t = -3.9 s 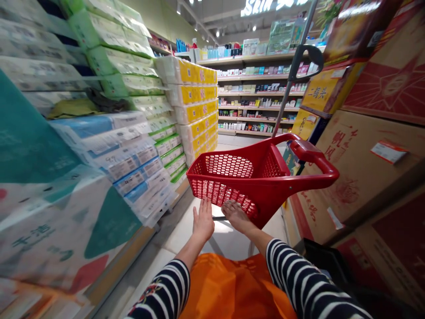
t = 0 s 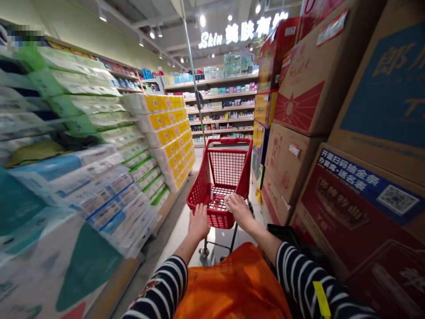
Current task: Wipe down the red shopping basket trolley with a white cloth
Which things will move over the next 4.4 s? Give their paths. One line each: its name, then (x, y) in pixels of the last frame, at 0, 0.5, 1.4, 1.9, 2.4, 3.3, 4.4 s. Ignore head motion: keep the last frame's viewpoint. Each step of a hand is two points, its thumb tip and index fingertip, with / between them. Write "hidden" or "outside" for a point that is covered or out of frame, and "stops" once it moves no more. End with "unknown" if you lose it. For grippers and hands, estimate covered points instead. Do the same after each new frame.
white cloth: (229, 202) (231, 206) (209, 211) (236, 208) (233, 205) (201, 218) (224, 220)
left hand: (207, 223)/(207, 205) (206, 220)/(206, 204) (205, 219)/(202, 203) (205, 219)/(208, 204) (201, 219)/(205, 204) (198, 229)/(198, 218) (214, 244)/(212, 222)
right hand: (228, 205)/(225, 201) (230, 209)/(226, 203) (212, 212)/(207, 208) (234, 211)/(229, 205) (230, 208)/(226, 203) (208, 224)/(198, 220) (232, 230)/(221, 225)

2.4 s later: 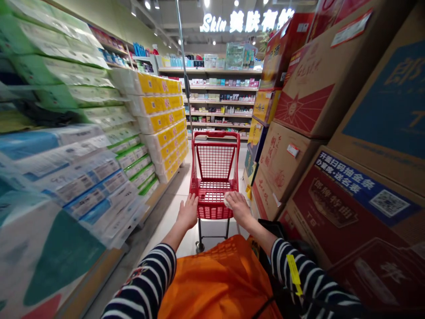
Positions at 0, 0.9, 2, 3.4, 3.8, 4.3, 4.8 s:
white cloth: (228, 199) (196, 211) (218, 214) (199, 223) (200, 217) (208, 212) (219, 204)
left hand: (195, 212)/(199, 197) (192, 222)/(191, 210) (206, 237)/(206, 216) (188, 238)/(187, 218) (193, 236)/(192, 216) (194, 225)/(196, 206) (195, 213)/(198, 201)
right hand: (225, 203)/(221, 197) (202, 218)/(192, 213) (225, 224)/(215, 219) (201, 229)/(193, 223) (205, 225)/(195, 219) (213, 222)/(203, 216) (224, 210)/(218, 201)

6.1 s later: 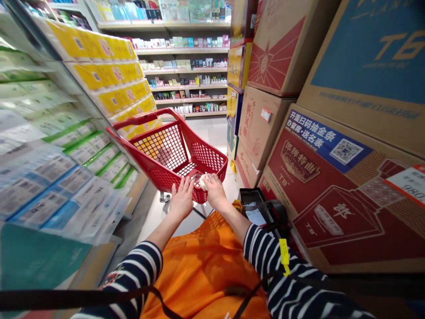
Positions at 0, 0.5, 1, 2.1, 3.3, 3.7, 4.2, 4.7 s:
red shopping basket trolley: (178, 161) (176, 163) (177, 162) (184, 169) (185, 170) (177, 168) stops
white cloth: (204, 182) (217, 175) (221, 172) (184, 168) (169, 169) (171, 169) (186, 170) (191, 171)
left hand: (191, 197)/(193, 181) (183, 187)/(186, 172) (175, 184)/(176, 168) (186, 175)/(191, 163) (169, 170)/(171, 165) (171, 173)/(171, 165) (183, 173)/(185, 166) (190, 175)/(192, 167)
right hand: (211, 185)/(205, 178) (221, 180)/(215, 172) (223, 178)/(217, 168) (191, 181)/(186, 163) (214, 184)/(207, 171) (211, 184)/(207, 170) (216, 181)/(213, 167) (220, 180)/(217, 165)

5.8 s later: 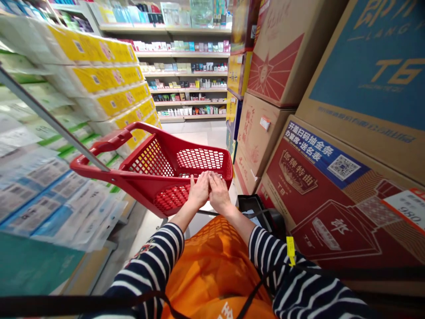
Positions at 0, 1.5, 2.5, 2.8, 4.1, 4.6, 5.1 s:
red shopping basket trolley: (171, 173) (173, 172) (175, 174) (176, 173) (179, 174) (177, 174) (183, 173)
white cloth: (209, 175) (194, 177) (209, 177) (181, 176) (227, 170) (218, 172) (178, 175)
left hand: (208, 185)/(211, 173) (180, 191)/(183, 175) (156, 191)/(154, 174) (158, 192)/(158, 174) (157, 191)/(155, 172) (169, 190)/(168, 173) (159, 189)/(155, 170)
right hand: (211, 189)/(207, 174) (199, 185)/(195, 174) (214, 180)/(206, 171) (189, 181)/(182, 171) (226, 174)/(226, 165) (220, 175)/(218, 167) (184, 174)/(178, 168)

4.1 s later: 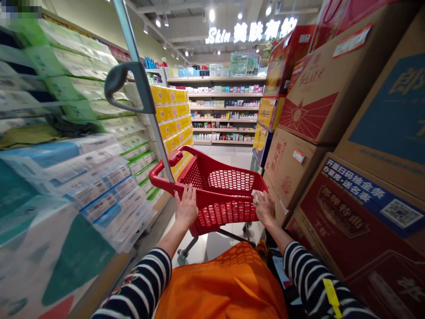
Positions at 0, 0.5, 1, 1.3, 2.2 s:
white cloth: (256, 197) (248, 197) (213, 193) (164, 141) (156, 150)
left hand: (194, 205)/(195, 187) (203, 206)/(205, 190) (196, 203)/(196, 186) (171, 183)/(158, 167) (166, 187)/(156, 171)
right hand: (256, 201)/(255, 192) (250, 200)/(248, 192) (218, 194)/(213, 187) (170, 150)/(160, 139) (161, 159)/(152, 154)

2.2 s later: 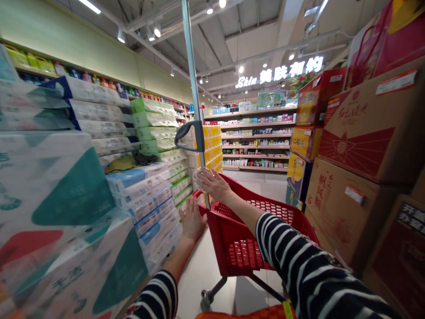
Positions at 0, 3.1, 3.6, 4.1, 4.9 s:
white cloth: (200, 180) (201, 201) (200, 192) (200, 183) (211, 237)
right hand: (203, 188)/(196, 183) (203, 201)/(196, 198) (201, 197)/(196, 195) (204, 192)/(197, 188) (214, 247)/(209, 240)

